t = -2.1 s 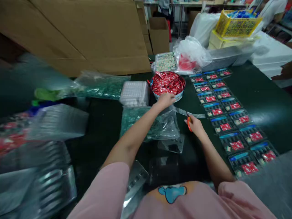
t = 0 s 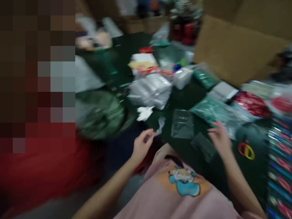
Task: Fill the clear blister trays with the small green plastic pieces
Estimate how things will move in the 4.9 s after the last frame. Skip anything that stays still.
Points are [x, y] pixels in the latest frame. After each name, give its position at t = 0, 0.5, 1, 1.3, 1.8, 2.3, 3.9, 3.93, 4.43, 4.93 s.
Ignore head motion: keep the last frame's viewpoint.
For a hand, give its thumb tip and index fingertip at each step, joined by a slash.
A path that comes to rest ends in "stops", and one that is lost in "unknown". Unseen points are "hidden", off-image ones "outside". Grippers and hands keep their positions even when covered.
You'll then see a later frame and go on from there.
clear bag of green pieces: [217, 113] [217, 113] [217, 113] [217, 113] [217, 113] [217, 113] [223, 95] [223, 97] [216, 90] [217, 95]
stack of small whitish blister trays: [224, 92] [224, 92] [224, 92] [224, 92] [224, 90] [228, 88] [232, 88] stops
left hand: [154, 135]/[154, 131] [218, 120]/[219, 113] [190, 115]/[187, 110] [194, 113]/[191, 110] [203, 106]/[205, 108] [201, 110]/[203, 112] [215, 69]/[215, 71] [216, 68]/[216, 71] [212, 100]/[202, 93] [209, 95]/[203, 88]

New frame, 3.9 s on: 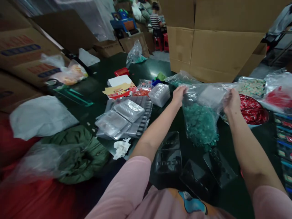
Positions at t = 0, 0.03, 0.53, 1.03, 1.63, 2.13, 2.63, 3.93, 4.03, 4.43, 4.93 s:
clear bag of green pieces: [203, 113] [203, 114] [196, 104] [200, 109] stops
clear blister tray: [219, 167] [219, 167] [219, 167] [219, 163] [229, 175] [195, 178] outside [224, 211] stops
clear blister tray: [197, 179] [197, 179] [197, 179] [197, 179] [197, 179] [197, 179] [197, 179] [189, 180] [195, 196] [195, 199] [195, 199]
left hand: [185, 86]/[186, 88] [186, 85]/[187, 87] [194, 117]/[183, 109] [188, 114]/[181, 106] [185, 168]/[184, 157] [195, 190]/[191, 165] [217, 215]/[219, 189] [190, 198]/[195, 205] [197, 189]/[203, 189] [214, 178]/[215, 171] [212, 180]/[210, 170]
right hand: [231, 88]/[225, 91] [231, 88]/[225, 91] [222, 107]/[219, 106] [226, 170]/[226, 162] [233, 193]/[230, 193] [194, 207]/[193, 202] [232, 209]/[234, 195] [211, 155]/[209, 150] [211, 156]/[209, 151] [215, 177]/[213, 170] [214, 179]/[214, 169]

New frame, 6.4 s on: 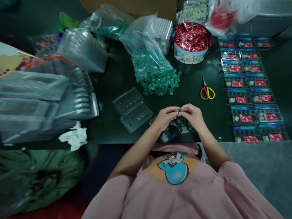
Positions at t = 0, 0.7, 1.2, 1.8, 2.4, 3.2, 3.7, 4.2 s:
small green plastic piece: [179, 110] [183, 114] [183, 117] [187, 105] [190, 103] stops
left hand: [179, 113]/[179, 109] [182, 115]/[181, 112] [182, 120]/[184, 117] [190, 104]/[188, 102] [191, 102]/[190, 98] [186, 103]/[186, 96] [187, 103]/[186, 97] [190, 103]/[191, 98]
right hand: [179, 113]/[180, 110] [185, 115]/[187, 114] [185, 120]/[184, 118] [190, 107]/[189, 105] [190, 104]/[192, 105] [189, 104]/[189, 103] [190, 104]/[191, 106] [191, 104]/[192, 106]

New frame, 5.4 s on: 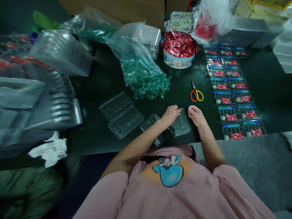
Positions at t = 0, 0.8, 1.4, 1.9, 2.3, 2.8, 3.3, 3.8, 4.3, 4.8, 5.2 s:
clear blister tray: [180, 123] [180, 123] [180, 119] [180, 114] [180, 113] [177, 106] [178, 104] [178, 108] stops
small green plastic piece: [180, 111] [180, 111] [180, 107] [180, 103] [180, 101] [180, 101] [180, 101] hidden hidden hidden hidden
small green plastic piece: hidden hidden hidden hidden hidden [165, 100] [180, 110] [181, 100] stops
left hand: [180, 114]/[181, 113] [179, 113]/[180, 111] [180, 111]/[182, 112] [181, 105]/[185, 102] [162, 99]/[164, 100] [165, 97]/[166, 98] [180, 112]/[179, 109] [182, 101]/[180, 99] [184, 98]/[183, 97] [180, 99]/[181, 100] [180, 102]/[183, 101]
right hand: [189, 108]/[189, 109] [181, 111]/[180, 110] [189, 112]/[188, 114] [211, 153]/[205, 149] [192, 129]/[189, 123] [177, 114]/[174, 110] [179, 111]/[182, 109] [190, 105]/[191, 104] [183, 101]/[182, 97] [183, 102]/[180, 99] [183, 103]/[180, 99]

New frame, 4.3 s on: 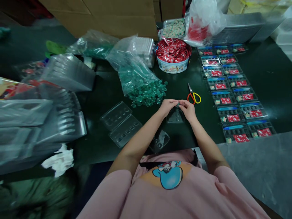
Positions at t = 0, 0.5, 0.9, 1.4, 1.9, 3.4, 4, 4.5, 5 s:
small green plastic piece: hidden hidden hidden hidden hidden hidden [163, 106] [175, 105] [177, 108]
left hand: [179, 102]/[179, 102] [176, 104]/[178, 104] [177, 106]/[179, 105] [173, 108]/[177, 106] [174, 108]/[175, 107] [175, 108]/[176, 109] [164, 108]/[164, 106] [175, 107]/[173, 104] [176, 108]/[177, 106]
right hand: [179, 105]/[178, 101] [179, 106]/[177, 104] [179, 107]/[176, 104] [179, 108]/[176, 105] [176, 107]/[178, 104] [177, 107]/[174, 105] [175, 105]/[173, 100] [175, 106]/[178, 107] [179, 107]/[178, 108]

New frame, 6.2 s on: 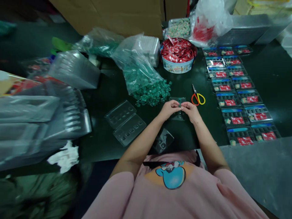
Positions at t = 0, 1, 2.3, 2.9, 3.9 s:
left hand: [183, 110]/[180, 107] [181, 104]/[181, 102] [176, 110]/[180, 107] [166, 99]/[166, 100] [177, 106]/[175, 101]
right hand: [182, 109]/[182, 106] [182, 103]/[185, 102] [181, 110]/[179, 108] [180, 110]/[177, 106] [176, 106]/[176, 102]

